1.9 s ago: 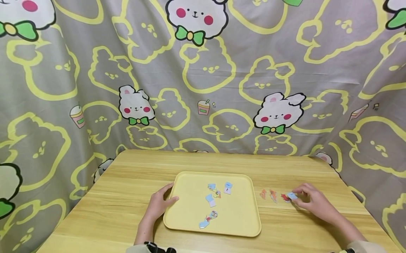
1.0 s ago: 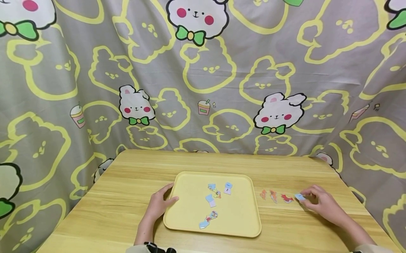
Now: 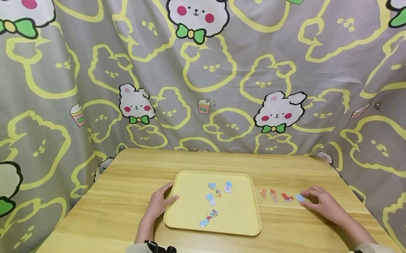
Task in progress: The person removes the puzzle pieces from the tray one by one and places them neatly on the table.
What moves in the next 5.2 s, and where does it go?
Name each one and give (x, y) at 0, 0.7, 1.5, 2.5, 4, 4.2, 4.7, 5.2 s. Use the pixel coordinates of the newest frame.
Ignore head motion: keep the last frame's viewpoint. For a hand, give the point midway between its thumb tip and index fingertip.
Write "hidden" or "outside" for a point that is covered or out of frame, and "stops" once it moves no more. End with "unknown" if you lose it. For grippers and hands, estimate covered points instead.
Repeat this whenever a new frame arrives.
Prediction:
blue and white puzzle piece with a dark mark: (228, 187) (228, 187) (228, 187) (228, 187) (231, 188) (232, 188) (235, 192) (244, 196)
right hand: (301, 201) (301, 199) (269, 191) (230, 189) (232, 190) (232, 191) (236, 194) (244, 198)

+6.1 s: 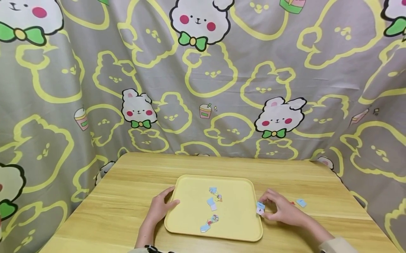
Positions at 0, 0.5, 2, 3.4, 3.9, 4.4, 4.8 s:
blue and white puzzle piece with a dark mark: (260, 209) (266, 212) stops
right hand: (261, 212) (267, 215) (267, 218) (220, 219) (214, 222) stops

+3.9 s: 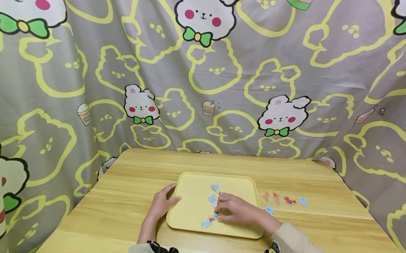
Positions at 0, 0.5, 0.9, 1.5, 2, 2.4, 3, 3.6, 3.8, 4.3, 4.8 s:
long blue and red puzzle piece: (211, 220) (212, 220) (212, 218) (213, 214) (219, 214) (226, 212) (236, 211) (251, 209) (258, 209) (273, 211) (285, 212)
right hand: (217, 219) (219, 219) (219, 219) (221, 216) (226, 215) (234, 214) (244, 214) (259, 214) (266, 214) (280, 216) (294, 217)

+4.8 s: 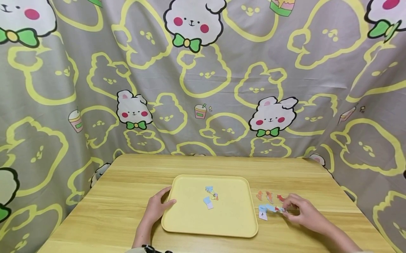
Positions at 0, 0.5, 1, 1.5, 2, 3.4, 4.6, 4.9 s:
right hand: (285, 214) (290, 216) (290, 216) (288, 215) (283, 211) (226, 203) (208, 208) (211, 211)

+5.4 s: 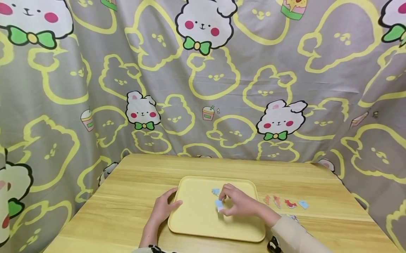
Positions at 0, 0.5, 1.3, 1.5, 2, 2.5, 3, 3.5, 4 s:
blue and white rectangular puzzle piece: (219, 206) (226, 202) (242, 204) (249, 205) (265, 208) (280, 210) (297, 214) (308, 217) (307, 220)
right hand: (221, 209) (227, 206) (243, 207) (250, 208) (266, 211) (282, 215) (298, 218) (310, 220) (309, 224)

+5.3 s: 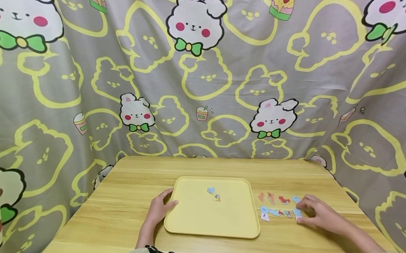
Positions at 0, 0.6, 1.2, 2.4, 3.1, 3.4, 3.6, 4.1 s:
right hand: (299, 217) (281, 210) (253, 201) (214, 199) (216, 200) (214, 200) (213, 198) (213, 196)

